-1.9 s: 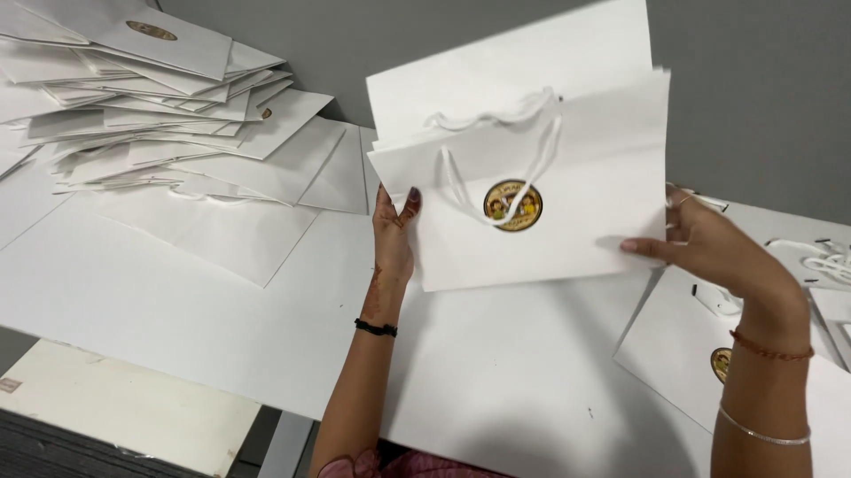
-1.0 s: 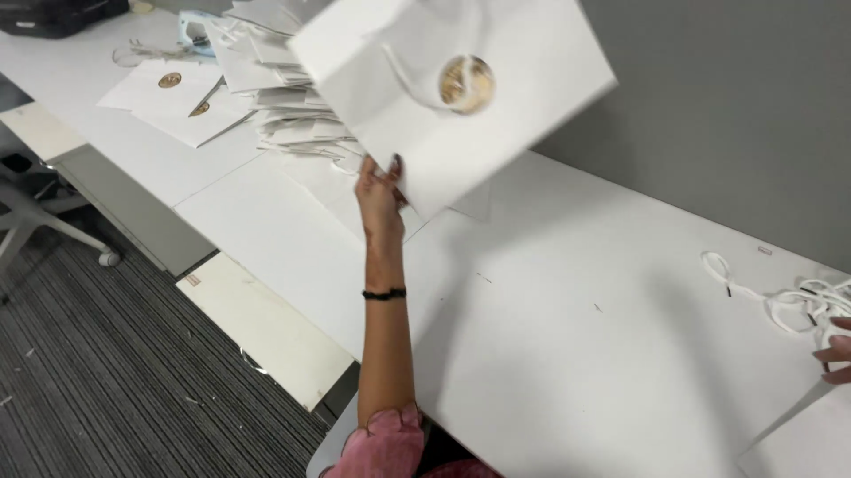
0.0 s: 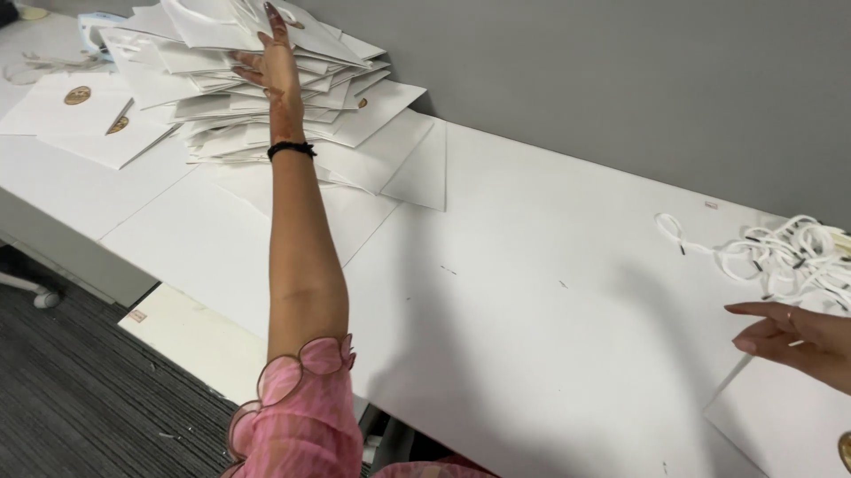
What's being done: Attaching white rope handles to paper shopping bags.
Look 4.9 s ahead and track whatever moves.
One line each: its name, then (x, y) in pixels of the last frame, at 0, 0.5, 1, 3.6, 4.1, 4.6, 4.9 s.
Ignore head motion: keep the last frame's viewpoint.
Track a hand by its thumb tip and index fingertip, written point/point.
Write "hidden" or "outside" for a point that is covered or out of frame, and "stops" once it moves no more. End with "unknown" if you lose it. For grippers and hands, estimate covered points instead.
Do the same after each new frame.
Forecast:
white paper bag with logo and two rope handles: (259, 24) (408, 67) hidden hidden hidden hidden hidden
left hand: (272, 20)/(259, 29) (536, 145)/(555, 146) (730, 362)/(712, 354) (520, 259)/(516, 254) (534, 270)/(534, 267) (543, 270)/(540, 286) (573, 278)/(570, 280)
right hand: (738, 337)/(736, 315) outside outside unknown

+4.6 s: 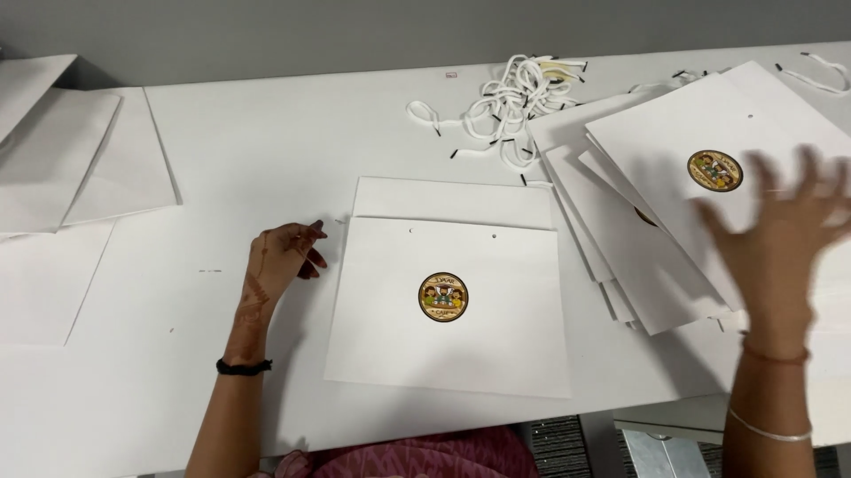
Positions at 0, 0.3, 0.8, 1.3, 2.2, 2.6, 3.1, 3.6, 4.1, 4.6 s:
white paper bag with round logo: (449, 288) (449, 288) (470, 305) (475, 299) (472, 300) (478, 306) (481, 314) (478, 314) (481, 316) (485, 316)
stack of flat white paper bags: (698, 193) (704, 195) (732, 202) (714, 206) stops
white rope handle with black tips: hidden hidden hidden (560, 170) (572, 199) (574, 211) (577, 223) (566, 208) (559, 237) (458, 339)
left hand: (318, 228)/(327, 243) (347, 225)/(349, 226) (439, 288)/(420, 230) (434, 301)/(408, 234) (422, 302)/(395, 234) (421, 296)/(406, 239) (433, 286)/(420, 270) (419, 278)/(413, 274) (424, 277)/(416, 275) (428, 268)/(420, 271)
right hand: (695, 209)/(753, 168) (578, 221)/(592, 161) (628, 203)/(654, 162) (558, 180)/(573, 177) (567, 208)/(578, 202) (583, 222)/(588, 216) (583, 236)/(587, 230) (566, 218)/(572, 213) (597, 169)/(606, 168) (437, 266)/(437, 264)

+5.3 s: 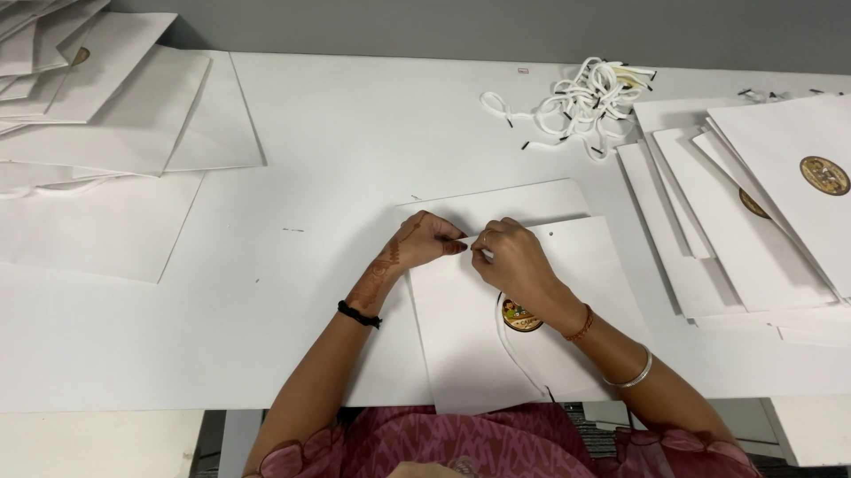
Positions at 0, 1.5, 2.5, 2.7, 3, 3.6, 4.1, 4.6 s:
white paper bag with round logo: (521, 299) (527, 296) (519, 288) (519, 292) (519, 292) (504, 272) (491, 263) (483, 258)
white rope handle with black tips: (503, 325) (507, 316) (490, 311) (493, 314) (491, 315) (475, 292) (492, 297) (550, 222)
left hand: (465, 248)/(461, 241) (483, 256)/(474, 248) (503, 252)/(501, 249) (486, 242)/(489, 245) (477, 236)/(483, 241) (456, 214)/(457, 215) (435, 203)/(435, 207) (410, 200)/(415, 207)
right hand: (479, 253)/(480, 254) (488, 233)/(479, 228) (504, 236)/(501, 232) (505, 228)/(504, 221) (501, 219)/(500, 211) (483, 251)/(504, 256) (495, 301)/(517, 305) (663, 243)/(670, 252)

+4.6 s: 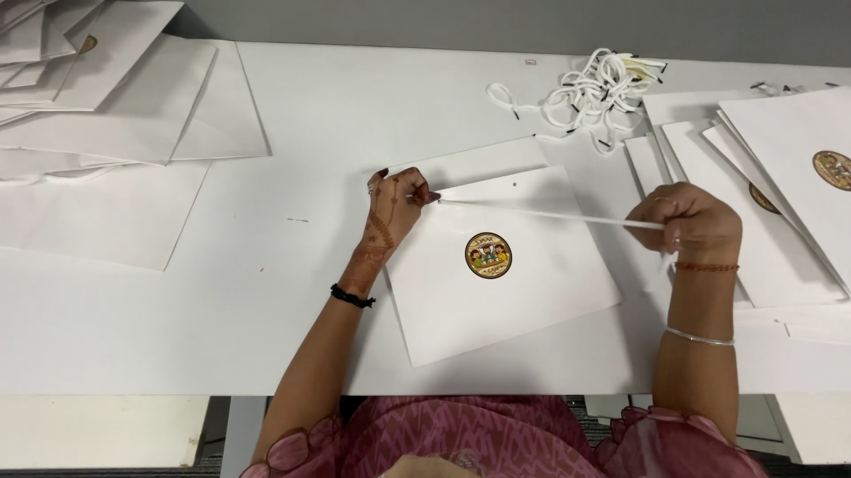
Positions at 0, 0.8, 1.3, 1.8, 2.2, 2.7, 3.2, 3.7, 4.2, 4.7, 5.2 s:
white paper bag with round logo: (489, 252) (476, 260) (476, 269) (471, 273) (473, 284) (465, 295) (463, 298) stops
white rope handle with black tips: (558, 216) (498, 236) (503, 246) (487, 264) (483, 273) (469, 289) (466, 293) (465, 295) (464, 295) (463, 294) (467, 285)
left hand: (417, 193)/(422, 201) (451, 191)/(452, 186) (486, 216)/(467, 201) (483, 211)/(468, 202) (479, 204)/(471, 213) (473, 219)/(478, 218) (460, 220)/(467, 222) (458, 224)/(465, 229) stops
right hand: (674, 239)/(680, 248) (561, 188)/(553, 178) (528, 194)/(510, 187) (510, 207)/(499, 198) (500, 213)/(499, 202) (488, 230)/(486, 214) (496, 227)/(487, 223) (484, 234)/(477, 199) (487, 235)/(484, 219) (491, 236)/(489, 229) (502, 235)/(500, 228)

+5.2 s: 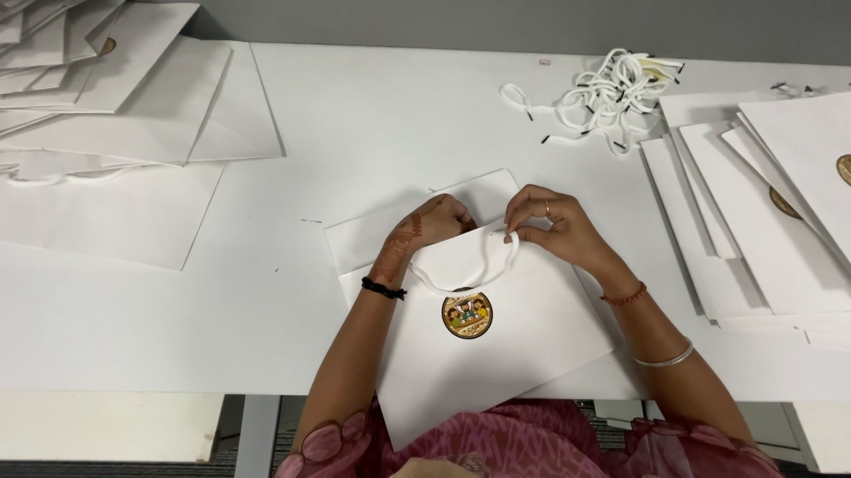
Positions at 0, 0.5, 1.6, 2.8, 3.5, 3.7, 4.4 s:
white paper bag with round logo: (469, 305) (476, 305) (529, 121) (527, 139) (467, 122) stops
white rope handle with black tips: (475, 289) (476, 305) (531, 223) (529, 231) (498, 203) stops
white rope handle with black tips: hidden hidden hidden hidden (626, 129) (645, 124) (654, 159)
left hand: (466, 230)/(469, 232) (404, 209)/(427, 213) (453, 158)/(434, 158) (455, 136)/(428, 153) (407, 130)/(387, 153) (407, 134)/(390, 151) (415, 158)/(401, 160)
right hand: (511, 239)/(509, 232) (516, 260)/(502, 218) (606, 132)/(629, 144) (599, 167)/(542, 159) (623, 150)/(631, 146) (665, 112)/(663, 113) (703, 104)/(695, 91)

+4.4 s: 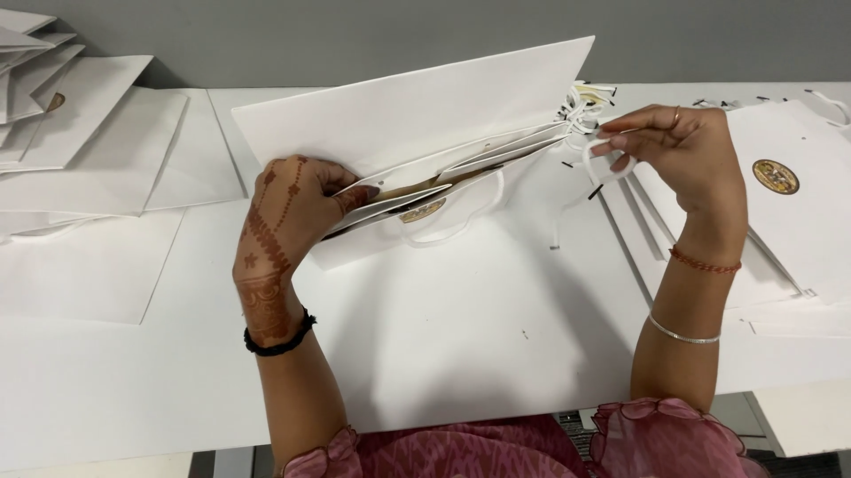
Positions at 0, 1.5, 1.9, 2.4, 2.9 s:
white paper bag with round logo: (419, 159) (452, 193) (465, 208) (489, 210) (490, 206)
white rope handle with black tips: (456, 231) (453, 270) (467, 301) (472, 311) (476, 294)
white rope handle with black tips: (589, 179) (492, 237) (486, 267) (494, 281) (487, 281)
left hand: (374, 193)/(361, 196) (407, 219)/(373, 225) (413, 228)/(384, 222) (436, 225)/(408, 218) (432, 231)/(421, 223)
right hand: (621, 131)/(613, 120) (496, 196)/(495, 178) (449, 218)/(446, 211) (447, 224)/(443, 218) (444, 231)/(440, 208)

